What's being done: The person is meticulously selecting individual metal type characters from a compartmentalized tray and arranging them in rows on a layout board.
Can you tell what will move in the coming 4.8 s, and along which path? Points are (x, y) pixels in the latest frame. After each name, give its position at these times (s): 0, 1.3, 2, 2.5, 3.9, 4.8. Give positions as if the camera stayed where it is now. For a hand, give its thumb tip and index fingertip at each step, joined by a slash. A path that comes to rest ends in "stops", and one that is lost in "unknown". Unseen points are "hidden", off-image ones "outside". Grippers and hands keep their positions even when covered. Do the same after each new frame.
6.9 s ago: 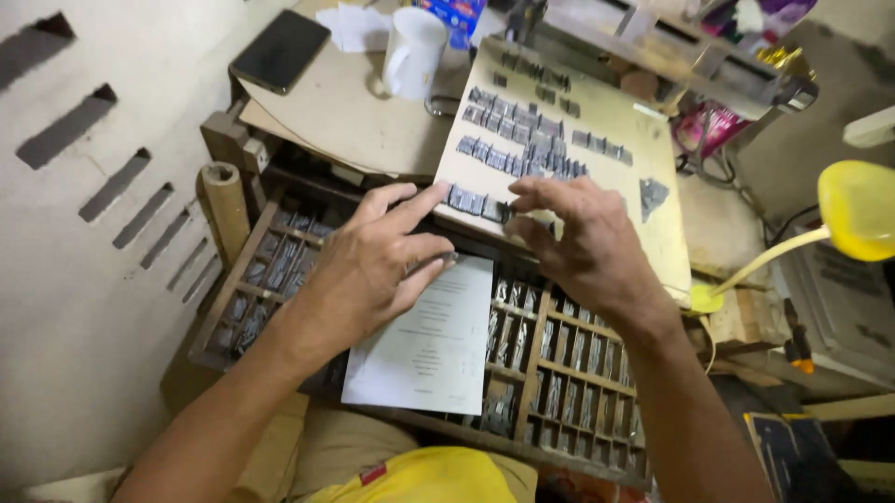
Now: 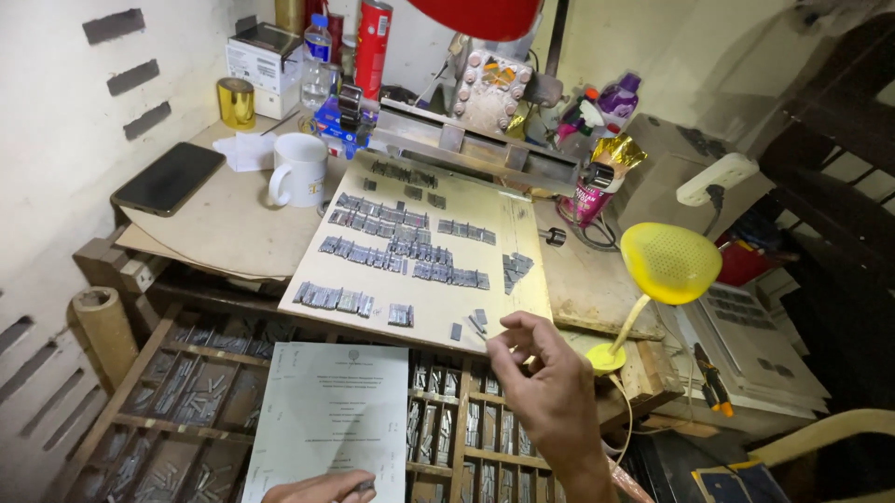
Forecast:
small bunch of metal type: (365, 485) (390, 458) (412, 442) (410, 443) hidden (446, 337)
flat dark metal spacer: (456, 331) (456, 331) (427, 422) (473, 356) hidden hidden
left hand: (369, 492)/(373, 478) (386, 475)/(393, 441) (405, 454)/(413, 419) (404, 459)/(410, 422) (425, 436)/(428, 436) (427, 371)/(436, 332)
right hand: (492, 351)/(502, 324) (487, 336)/(485, 322) (431, 436)/(423, 421) (475, 376)/(481, 362) (436, 442)/(428, 429) (452, 349)/(456, 312)

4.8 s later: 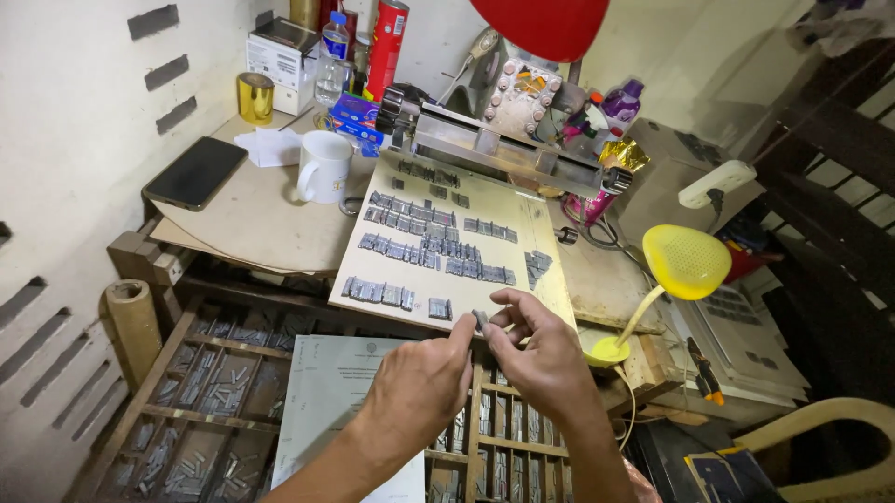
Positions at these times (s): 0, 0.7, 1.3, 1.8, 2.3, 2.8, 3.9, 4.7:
small gray metal spacer: (514, 310) (514, 310) (514, 310) (512, 308) (511, 302) (509, 304) (514, 327) (517, 329)
left hand: (465, 355)/(471, 318) (473, 364)/(475, 319) (426, 353)/(465, 312) (424, 350)/(463, 318) (429, 353)/(464, 314) (433, 350)/(465, 315) (479, 383)/(485, 322) (530, 402)/(520, 316)
right hand: (489, 334)/(489, 300) (476, 325)/(471, 324) (526, 331)/(529, 317) (515, 325)/(511, 320) (506, 315)/(504, 309) (510, 322)/(510, 308) (517, 337)/(512, 321) (517, 339)/(513, 335)

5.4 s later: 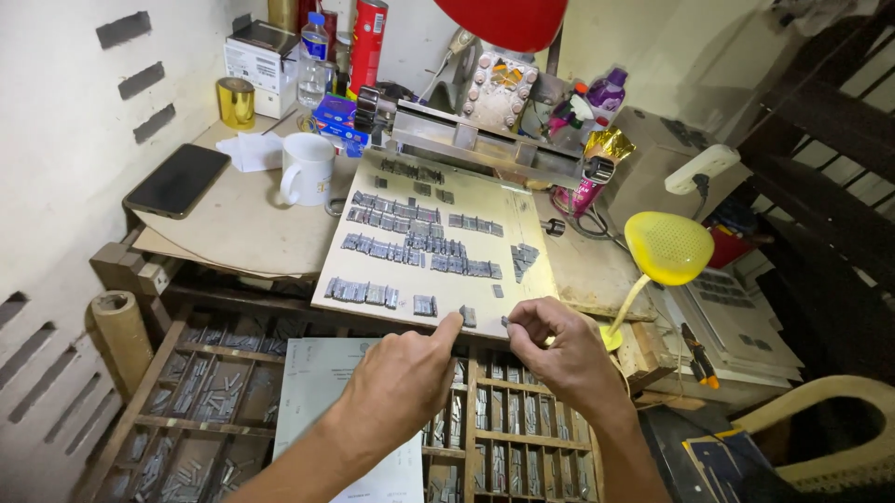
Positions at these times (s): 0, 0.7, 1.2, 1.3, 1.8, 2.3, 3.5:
left hand: (446, 348)/(453, 324) (453, 354)/(458, 348) (448, 348)/(455, 334) (446, 345)/(455, 335) (427, 355)/(463, 309) (434, 338)/(458, 326) (421, 338)/(420, 336)
right hand: (511, 335)/(507, 330) (469, 336)/(474, 330) (470, 334)/(468, 323) (485, 335)/(481, 333) (485, 336)/(477, 293) (475, 317)/(462, 290) (468, 321)/(453, 287)

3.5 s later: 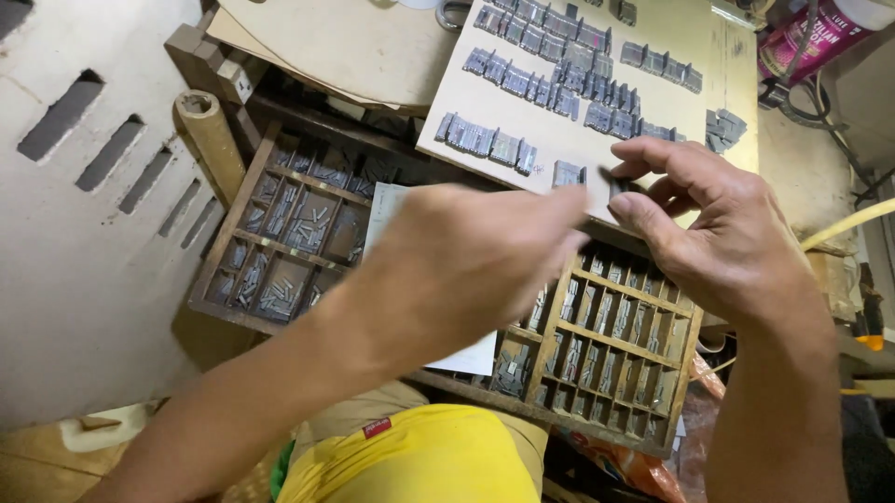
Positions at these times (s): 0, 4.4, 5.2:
left hand: (568, 230)/(567, 227) (265, 163)/(260, 173) outside
right hand: (626, 213)/(612, 159) (673, 203)/(656, 168) (687, 205)/(678, 177)

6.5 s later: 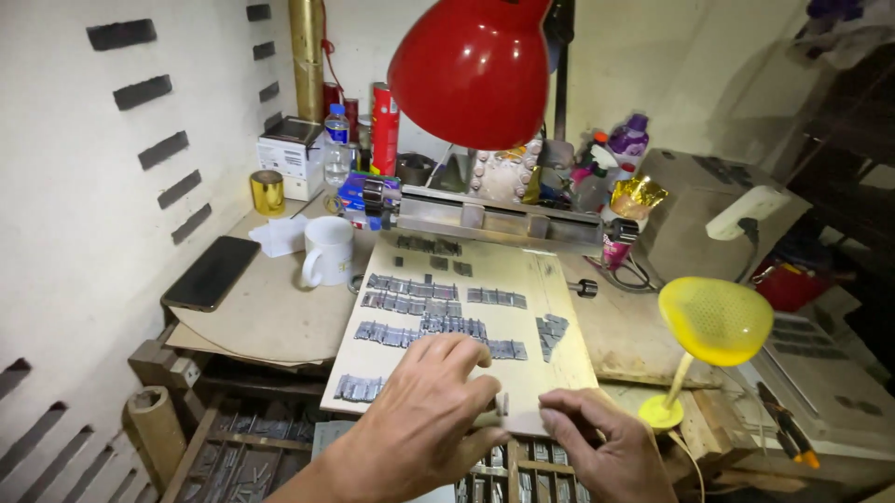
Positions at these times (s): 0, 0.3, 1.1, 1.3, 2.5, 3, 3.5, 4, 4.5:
left hand: (511, 440)/(483, 410) (473, 424)/(452, 415) (447, 415)/(441, 426) (457, 423)/(442, 433) (475, 423)/(464, 433) (474, 420)/(465, 428) outside outside outside
right hand: (546, 422)/(536, 403) (530, 424)/(527, 404) (519, 422)/(515, 390) (512, 431)/(509, 389) (501, 424)/(491, 403) (510, 431)/(501, 407) outside outside outside

